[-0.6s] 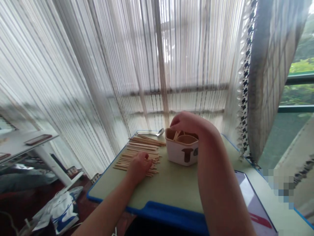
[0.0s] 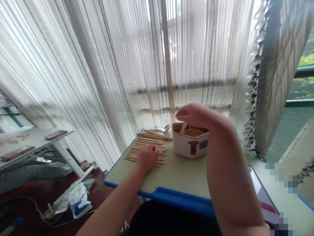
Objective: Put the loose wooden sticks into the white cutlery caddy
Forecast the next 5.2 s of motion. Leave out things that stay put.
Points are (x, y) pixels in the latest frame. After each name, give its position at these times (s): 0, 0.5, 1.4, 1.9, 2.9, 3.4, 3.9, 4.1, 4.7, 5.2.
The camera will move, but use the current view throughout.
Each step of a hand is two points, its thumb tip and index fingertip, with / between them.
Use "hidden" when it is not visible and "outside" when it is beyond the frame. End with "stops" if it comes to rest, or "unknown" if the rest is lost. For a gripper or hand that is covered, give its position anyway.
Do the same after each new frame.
wooden stick: hidden hidden (166, 152) (180, 149) (179, 110) (180, 123) (181, 129) (181, 129) (181, 130) hidden
left hand: (157, 150)/(155, 151) (146, 149)/(147, 148) (149, 152)/(150, 151) (155, 157)/(156, 157) (169, 132)/(167, 129) (173, 145)/(172, 136) (173, 144)/(171, 137) (173, 144)/(170, 137) (167, 137)/(167, 135) (146, 157)/(149, 153)
right hand: (178, 119)/(177, 121) (166, 163)/(163, 160) (174, 154)/(172, 153) (185, 148)/(184, 147) (182, 98)/(181, 100) (180, 118)/(182, 120) (186, 123)/(184, 125) (186, 125)/(183, 126) (180, 128)/(182, 127) (165, 142)/(166, 135)

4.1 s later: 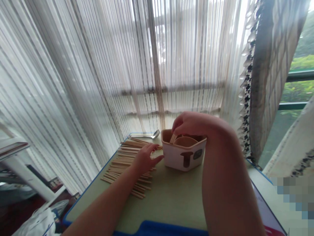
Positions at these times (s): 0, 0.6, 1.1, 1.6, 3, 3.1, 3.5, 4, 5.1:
wooden stick: hidden hidden hidden hidden (163, 174) (163, 175) (146, 173) (158, 114) (167, 137)
left hand: (163, 156)/(160, 147) (156, 148)/(156, 145) (129, 175)/(134, 170) (126, 182)/(131, 179) (133, 178)/(135, 175) (133, 178)/(136, 176) (136, 178)/(138, 178) (154, 154)/(155, 151) (152, 159)/(154, 159)
right hand: (177, 133)/(174, 135) (171, 138)/(173, 136) (151, 162)/(152, 150) (147, 190)/(147, 183) (171, 175)/(171, 172) (170, 176)/(171, 172) (154, 176)/(153, 172) (165, 92)/(163, 98) (170, 134)/(170, 135)

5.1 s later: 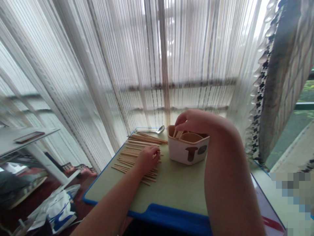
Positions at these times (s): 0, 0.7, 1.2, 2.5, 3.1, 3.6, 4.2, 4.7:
wooden stick: hidden hidden hidden (139, 153) (155, 135) (188, 110) (178, 132) (180, 131)
left hand: (158, 153)/(160, 153) (156, 150)/(158, 150) (129, 164)/(132, 159) (128, 165)/(131, 160) (138, 158)/(140, 154) (156, 146)/(157, 143) (152, 146)/(154, 144) (152, 147)/(154, 146)
right hand: (177, 130)/(178, 131) (177, 128)/(180, 126) (165, 134)/(166, 133) (151, 152)/(152, 150) (164, 118)/(164, 120) (208, 88)/(204, 92) (180, 123)/(180, 126) (180, 124)/(178, 125)

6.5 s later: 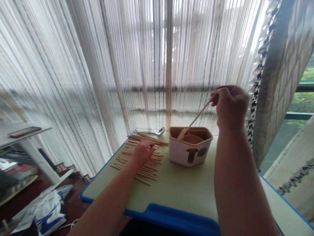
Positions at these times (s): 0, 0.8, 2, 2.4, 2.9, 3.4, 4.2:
wooden stick: (197, 117) (189, 115) hidden hidden hidden hidden hidden
wooden stick: hidden hidden hidden hidden hidden (161, 126) (180, 129)
left hand: (153, 147)/(154, 147) (153, 147)/(154, 147) (132, 152)/(136, 150) (124, 157)/(128, 153) (124, 158)/(128, 154) (141, 148)/(143, 143) (157, 145)/(159, 140)
right hand: (220, 91)/(214, 90) (210, 94)/(206, 91) (175, 124)/(174, 124) (146, 158)/(145, 157) (149, 156)/(149, 154) (172, 109)/(164, 117) (179, 116)/(180, 124)

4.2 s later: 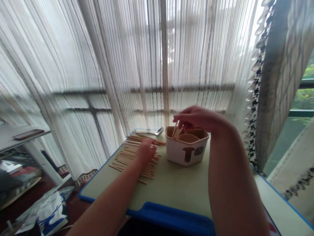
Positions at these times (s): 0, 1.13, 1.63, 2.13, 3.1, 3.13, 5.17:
left hand: (154, 146)/(157, 142) (150, 144)/(151, 141) (132, 153)/(134, 148) (131, 152)/(133, 149) (156, 139)/(157, 134) (157, 138)/(158, 133) (123, 153)/(123, 148)
right hand: (174, 117)/(175, 125) (170, 127)/(168, 127) (152, 159)/(152, 158) (150, 156)/(151, 158) (193, 87)/(190, 99) (194, 87)/(190, 100) unknown

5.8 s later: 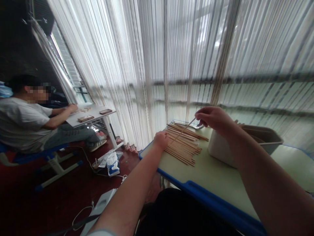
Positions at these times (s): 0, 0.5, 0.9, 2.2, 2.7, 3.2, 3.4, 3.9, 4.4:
wooden stick: (182, 132) (248, 101) (256, 112) hidden hidden hidden hidden hidden hidden
wooden stick: hidden hidden hidden hidden hidden (200, 118) (221, 100) (275, 108) (252, 128)
left hand: (167, 135)/(168, 134) (199, 133)/(201, 129) (204, 137)/(209, 132) (171, 135)/(165, 133) (170, 135)/(166, 136) (179, 133)/(176, 133) (191, 126)/(196, 127) (203, 136)/(208, 129) (206, 138)/(211, 132)
right hand: (196, 115)/(196, 117) (304, 63)/(288, 78) (264, 88)/(259, 96) (188, 147)/(187, 146) (192, 139)/(192, 141) (222, 109)/(215, 112) (273, 91)/(268, 89) (311, 84)/(295, 93) (248, 107)/(250, 118)

